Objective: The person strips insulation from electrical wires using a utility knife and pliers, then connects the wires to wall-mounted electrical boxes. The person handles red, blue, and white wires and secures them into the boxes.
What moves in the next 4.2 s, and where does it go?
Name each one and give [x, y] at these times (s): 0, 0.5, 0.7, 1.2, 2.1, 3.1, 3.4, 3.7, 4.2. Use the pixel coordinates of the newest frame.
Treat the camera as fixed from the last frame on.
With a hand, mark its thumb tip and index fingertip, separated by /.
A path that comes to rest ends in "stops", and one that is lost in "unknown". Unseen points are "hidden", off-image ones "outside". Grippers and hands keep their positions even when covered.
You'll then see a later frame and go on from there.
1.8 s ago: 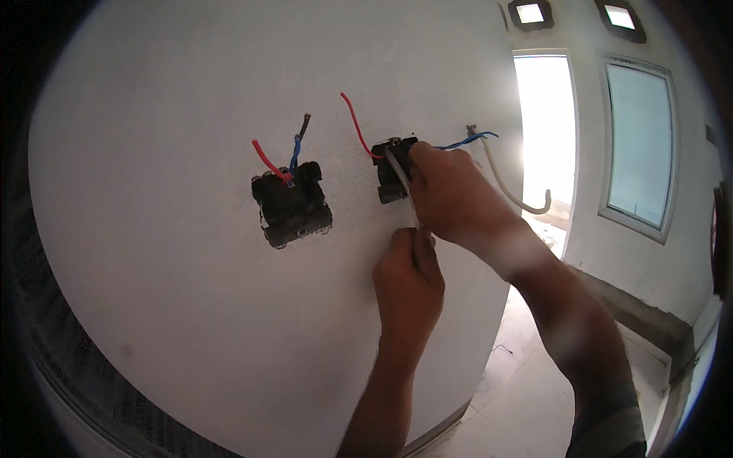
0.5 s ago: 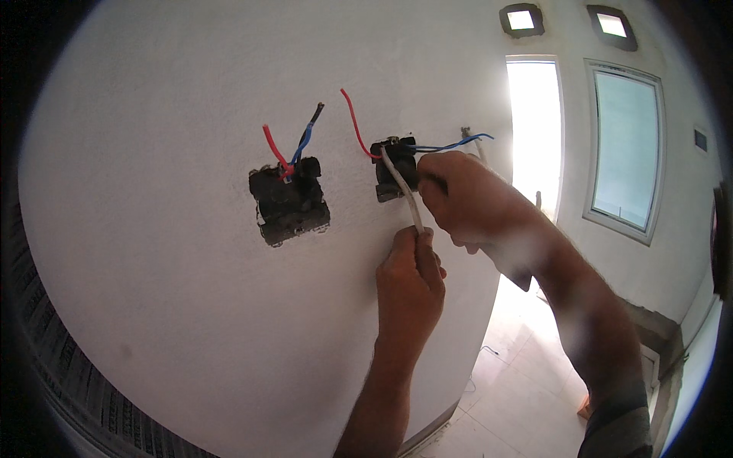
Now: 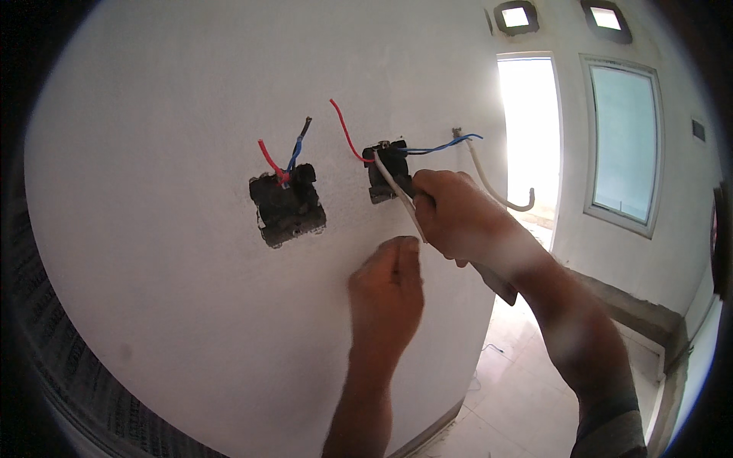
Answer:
utility knife: [460, 238] [460, 253] [458, 255] [426, 226] [421, 241] [420, 253] [418, 263] [412, 262] [425, 285]
white cable with blue and black cores: [400, 192] [405, 208] [409, 219] [404, 220] [399, 222] [387, 196] [384, 195] [382, 193] [381, 207]
left hand: [411, 242]/[414, 252] [384, 182]/[381, 166] [390, 171]/[400, 155] [378, 187]/[390, 178] [388, 192]/[392, 175] [391, 221]/[397, 206] [392, 225]/[399, 208] stops
right hand: [424, 198]/[427, 214] [433, 216]/[427, 224] [430, 217]/[430, 225] [430, 233]/[431, 236] [423, 255]/[429, 252] [421, 268]/[426, 265] [418, 273]/[422, 271] [414, 273]/[420, 270] [409, 285]/[412, 277]

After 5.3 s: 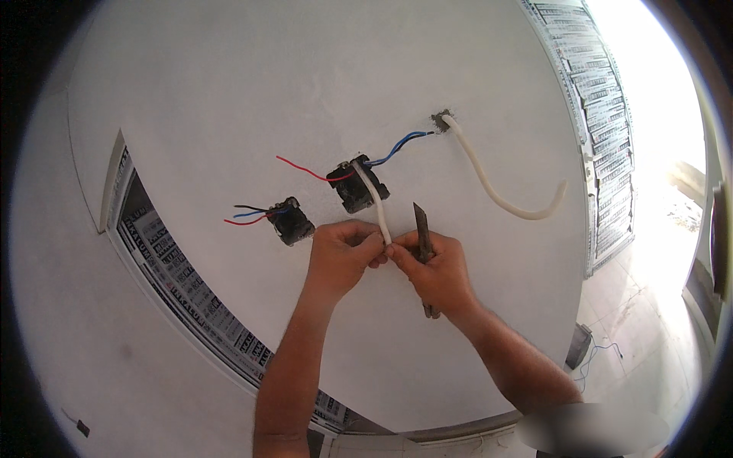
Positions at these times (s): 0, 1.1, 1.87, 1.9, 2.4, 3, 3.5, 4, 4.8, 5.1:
utility knife: [425, 252] [425, 252] [425, 252] [424, 252] [423, 231] [383, 187] [391, 213] [444, 229] [371, 193] [500, 332]
white cable with blue and black cores: [376, 199] [375, 202] [375, 202] [374, 202] [379, 196] [342, 185] [346, 177] [333, 164] [345, 142] [324, 154]
left hand: [380, 238]/[385, 239] [379, 239]/[386, 238] [378, 243]/[388, 240] [378, 242]/[388, 240] [387, 238]/[393, 232] [339, 194]/[339, 174] [312, 142]/[326, 148] [346, 162]/[346, 165] [337, 118]/[325, 137] [322, 163]/[315, 171]
right hand: [392, 252]/[394, 255] [390, 249]/[392, 251] [387, 252]/[391, 257] [386, 253]/[391, 257] [395, 237]/[409, 246] [348, 185]/[356, 197] [378, 220]/[387, 219] [408, 220]/[417, 219] [388, 205]/[389, 188] [471, 310]/[468, 290]

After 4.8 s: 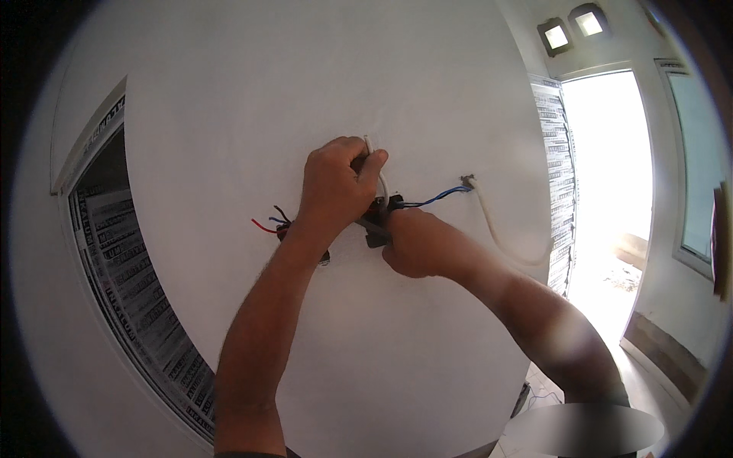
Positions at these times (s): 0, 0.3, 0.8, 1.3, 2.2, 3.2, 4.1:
utility knife: [379, 232] [487, 361] [516, 401] [434, 224] [414, 211] [423, 213] [451, 187]
white cable with blue and black cores: [380, 179] [370, 183] [379, 185] [387, 187] [370, 199] [380, 183] [367, 202]
left hand: [381, 154]/[361, 169] [368, 190]/[352, 196] [401, 232]/[384, 220] [402, 244]/[390, 240] [407, 254]/[399, 270] [419, 309]/[402, 326] [344, 192]/[345, 188]
right hand: [398, 245]/[394, 231] [463, 343]/[454, 329] [522, 430]/[511, 405] [490, 236]/[438, 220] [460, 217]/[408, 204] [480, 224]/[432, 202] [421, 229]/[426, 242]

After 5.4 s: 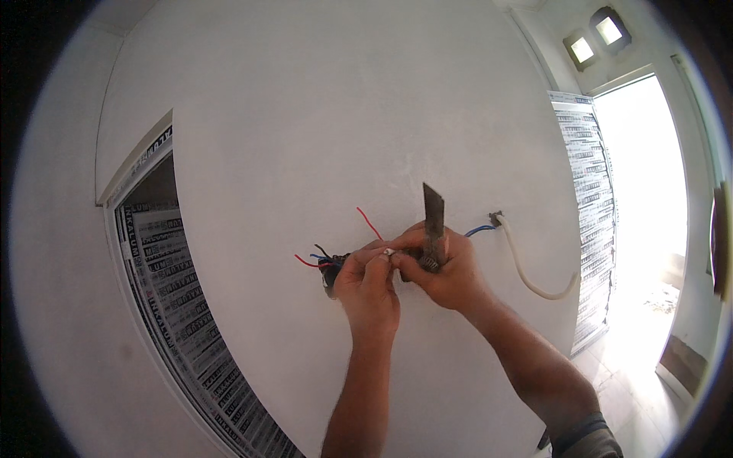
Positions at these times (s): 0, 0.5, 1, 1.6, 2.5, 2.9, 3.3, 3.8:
utility knife: [434, 231] [475, 185] [460, 204] [462, 211] [449, 239] [445, 243] [430, 241] [464, 212]
white cable with blue and black cores: [388, 252] [426, 237] [408, 235] [418, 247] [421, 242] [415, 248] [421, 241] [423, 241]
left hand: [381, 255]/[385, 250] [408, 272]/[411, 274] [398, 235]/[406, 230] [413, 249]/[410, 247] [415, 243]/[410, 252] [407, 246]/[412, 253] [417, 242]/[421, 259] [414, 240]/[416, 246]
right hand: [397, 256]/[397, 251] [434, 207]/[433, 213] [413, 235]/[418, 238] [420, 247]/[427, 250] [420, 257]/[429, 248] [417, 262]/[424, 255] [420, 269]/[429, 255] [431, 235]/[436, 246]

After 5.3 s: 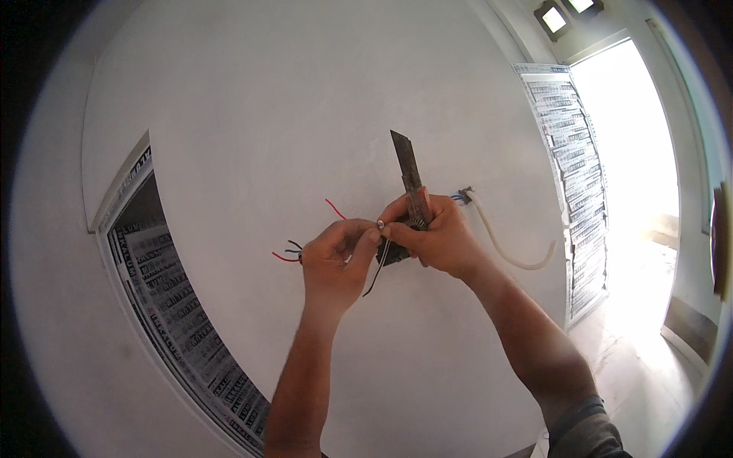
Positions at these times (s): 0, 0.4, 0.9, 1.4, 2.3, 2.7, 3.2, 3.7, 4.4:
utility knife: [413, 190] [397, 199] [403, 212] [482, 283] [513, 368] [551, 385] [560, 389] stops
white cable with blue and black cores: [381, 231] [369, 233] [367, 235] [358, 225] [362, 224] [367, 226] [368, 226] [369, 229] [378, 232]
left hand: [376, 229]/[375, 226] [361, 237]/[364, 233] [350, 223]/[355, 227] [323, 200]/[329, 205] [379, 242]/[371, 237] [380, 243]/[371, 237] [381, 239]/[371, 242] [381, 236]/[373, 241] [384, 248]/[379, 256]
right hand: [385, 226]/[388, 226] [368, 236]/[376, 235] [366, 240]/[376, 238] [451, 295]/[457, 288] [497, 386]/[497, 384] [536, 400]/[535, 404] [543, 404]/[542, 408] [545, 408]/[544, 412] [539, 408]/[539, 410]

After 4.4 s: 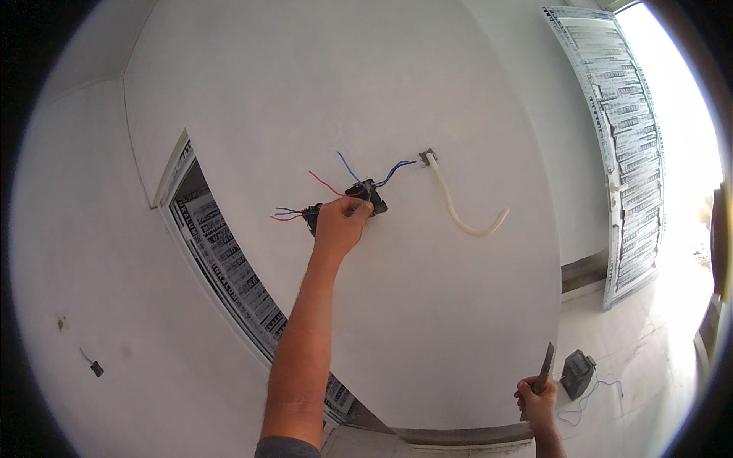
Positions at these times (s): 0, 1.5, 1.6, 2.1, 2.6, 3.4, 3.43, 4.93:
utility knife: [544, 372] [539, 384] [544, 386] [555, 391] [545, 388] [552, 385] [552, 383] [552, 398]
white cable with blue and black cores: [364, 192] [357, 184] [361, 184] [368, 216] [372, 220] [371, 215] [372, 212] [356, 174]
red wire: [326, 185] [326, 185] [326, 185] [326, 185] [326, 185] [326, 185] [326, 185] [344, 156]
left hand: [369, 206]/[368, 212] [361, 181]/[357, 177] [364, 186]/[361, 179] [344, 200]/[358, 207] [373, 198]/[378, 201] [360, 193]/[362, 196] [363, 193]/[366, 194] [343, 154]/[347, 163]
right hand: [522, 384]/[522, 387] [521, 398]/[522, 401] [525, 401]/[525, 404] [532, 400]/[533, 403] [528, 399]/[527, 402] [534, 397]/[533, 399] [534, 397]/[533, 399] [534, 410]/[534, 412]

